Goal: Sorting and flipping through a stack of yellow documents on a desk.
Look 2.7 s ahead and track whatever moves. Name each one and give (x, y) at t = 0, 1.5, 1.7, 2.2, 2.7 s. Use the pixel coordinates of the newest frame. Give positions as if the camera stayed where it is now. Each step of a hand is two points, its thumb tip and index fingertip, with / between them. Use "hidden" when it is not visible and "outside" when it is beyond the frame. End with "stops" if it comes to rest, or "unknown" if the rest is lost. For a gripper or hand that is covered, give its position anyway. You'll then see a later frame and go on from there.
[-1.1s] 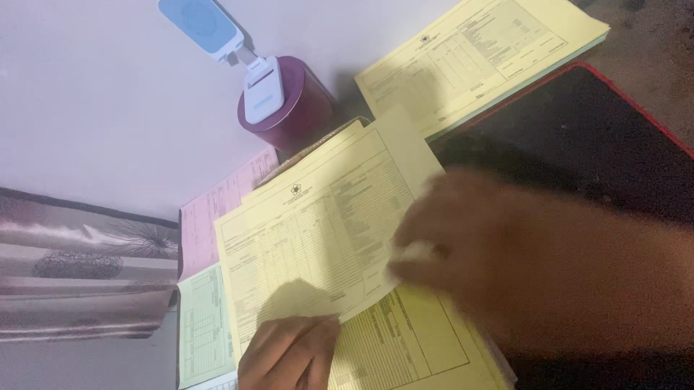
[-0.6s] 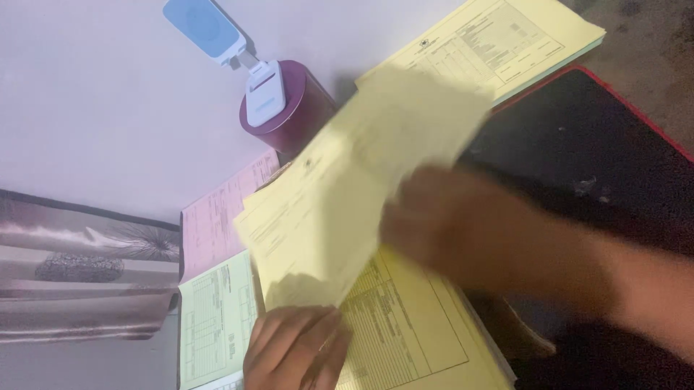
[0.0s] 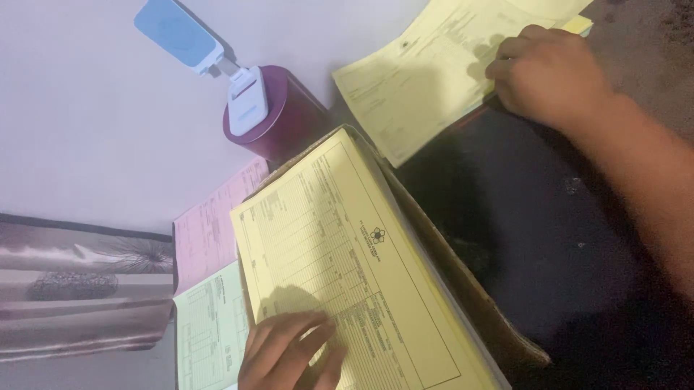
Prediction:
right hand: (507, 76)/(510, 81) (492, 82)/(497, 85) stops

